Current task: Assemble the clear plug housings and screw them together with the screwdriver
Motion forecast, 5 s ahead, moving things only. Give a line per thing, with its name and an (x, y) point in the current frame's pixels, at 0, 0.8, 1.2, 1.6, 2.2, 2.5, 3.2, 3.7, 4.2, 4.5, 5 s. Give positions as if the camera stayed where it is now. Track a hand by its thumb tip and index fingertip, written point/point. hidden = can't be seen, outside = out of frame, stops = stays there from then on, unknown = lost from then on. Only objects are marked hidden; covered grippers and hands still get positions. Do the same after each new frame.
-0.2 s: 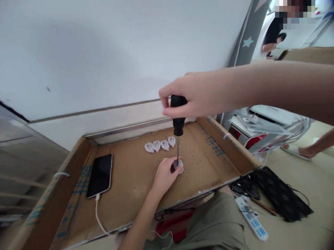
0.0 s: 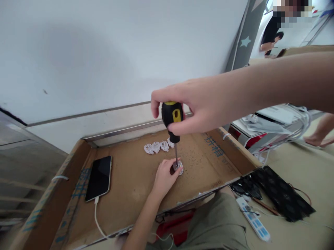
black and yellow screwdriver: (174, 131) (181, 129) (183, 130) (184, 135) (188, 123) (189, 119) (187, 121) (189, 122) stops
white plug base: (178, 168) (189, 168) (189, 168) (189, 168) (189, 163) (188, 159) (182, 158) stops
left hand: (181, 168)/(180, 159) (117, 163)/(107, 154) (115, 166)/(97, 158) (127, 161)/(109, 152) (184, 160)/(185, 157) (183, 159)/(184, 156) (185, 164)/(181, 155) (182, 160)/(182, 156) (182, 160)/(180, 155) (182, 160)/(180, 155) (185, 164)/(182, 156)
right hand: (168, 131)/(159, 119) (187, 122)/(177, 124) (189, 120)/(173, 121) (192, 126)/(174, 126) (186, 118)/(168, 111) (183, 108)/(177, 107) (188, 118)/(173, 104) (193, 116)/(172, 108) (195, 123)/(180, 109) (193, 116)/(174, 107) (192, 120)/(176, 110)

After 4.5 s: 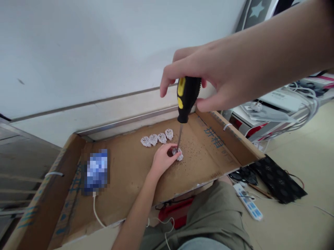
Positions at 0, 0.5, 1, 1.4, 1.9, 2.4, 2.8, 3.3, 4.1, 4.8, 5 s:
black and yellow screwdriver: (184, 110) (186, 111) (182, 112) (179, 113) (183, 112) (180, 112) (185, 111) (183, 111) (179, 112) (204, 130) (209, 134)
left hand: (180, 153)/(177, 147) (183, 156)/(179, 148) (182, 156)/(179, 149) (182, 155)/(179, 149) (182, 156)/(180, 148) (182, 156)/(179, 148) (182, 156)/(179, 148) (182, 156)/(179, 148) (182, 156)/(179, 149) (177, 149)/(175, 144) (171, 146)/(172, 143)

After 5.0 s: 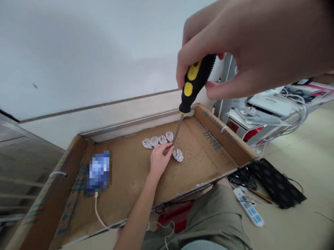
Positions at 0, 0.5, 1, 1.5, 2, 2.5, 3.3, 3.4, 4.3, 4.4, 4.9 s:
black and yellow screwdriver: (207, 135) (217, 143) (201, 148) (204, 152) stops
white plug base: (178, 156) (178, 156) (178, 156) (180, 148) (173, 150) (171, 154) stops
clear plug housing cover: hidden hidden hidden (181, 146) (179, 144) (176, 141) (171, 143) (170, 143) (172, 144) (172, 144) (179, 144)
left hand: (172, 147)/(172, 145) (168, 147)/(169, 143) (167, 147)/(168, 144) (175, 157)/(173, 145) (178, 157)/(172, 146) (177, 160)/(172, 149) (171, 149)/(170, 148) (170, 148)/(169, 146) (169, 149)/(169, 148) (169, 149)/(169, 148) (170, 152)/(171, 149)

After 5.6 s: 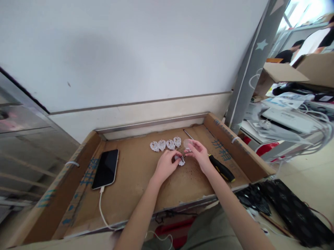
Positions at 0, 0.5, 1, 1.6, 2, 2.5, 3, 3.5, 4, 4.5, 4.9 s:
clear plug housing cover: (187, 144) (187, 145) (188, 145) (185, 146) (181, 148) stops
left hand: (179, 159)/(182, 157) (182, 162)/(185, 160) (186, 165)/(186, 160) (176, 152)/(177, 151) (176, 151)/(176, 149) (179, 152)/(179, 150) (179, 152)/(180, 150) (179, 152)/(181, 149) (177, 151)/(179, 147) (178, 152)/(182, 150) (178, 151)/(178, 150)
right hand: (189, 143)/(187, 141) (189, 144)/(186, 142) (189, 144)/(187, 142) (187, 145)/(185, 144) (184, 148)/(184, 145) (182, 152)/(181, 149) stops

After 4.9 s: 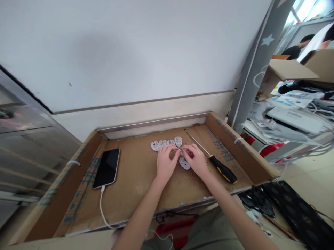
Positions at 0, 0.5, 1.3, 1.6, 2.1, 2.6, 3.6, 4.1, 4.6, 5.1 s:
clear plug housing cover: (181, 149) (181, 149) (182, 149) (181, 149) (183, 149) (183, 150) (189, 145) (184, 147) (183, 148) (181, 149)
left hand: (179, 151)/(178, 150) (180, 152)/(180, 151) (180, 153)/(182, 152) (180, 152)/(180, 150) (179, 152)/(179, 149) (179, 152)/(180, 149) (187, 163)/(189, 163) (179, 152)/(181, 150) stops
right hand: (183, 151)/(184, 149) (182, 152)/(183, 149) (182, 153)/(183, 149) (182, 153)/(183, 150) (185, 147)/(184, 146) (184, 147)/(182, 145) (193, 142)/(192, 141) (187, 144)/(186, 143) (185, 147)/(184, 144) (181, 151)/(181, 150)

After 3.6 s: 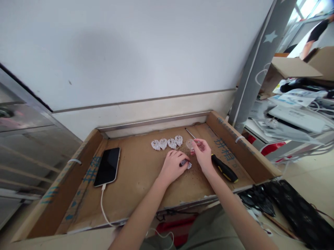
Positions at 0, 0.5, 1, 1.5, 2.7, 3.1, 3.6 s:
clear plug housing cover: (190, 144) (185, 147) (183, 148) (181, 149) stops
left hand: (187, 163)/(190, 162) (180, 151)/(181, 149) (179, 150)/(179, 151) (180, 151)/(180, 150) (176, 146)/(175, 145) stops
right hand: (194, 142)/(193, 141) (188, 144)/(186, 142) (185, 147)/(185, 143) (182, 151)/(182, 149) (181, 152)/(182, 150) (182, 151)/(182, 149) (184, 149)/(184, 147)

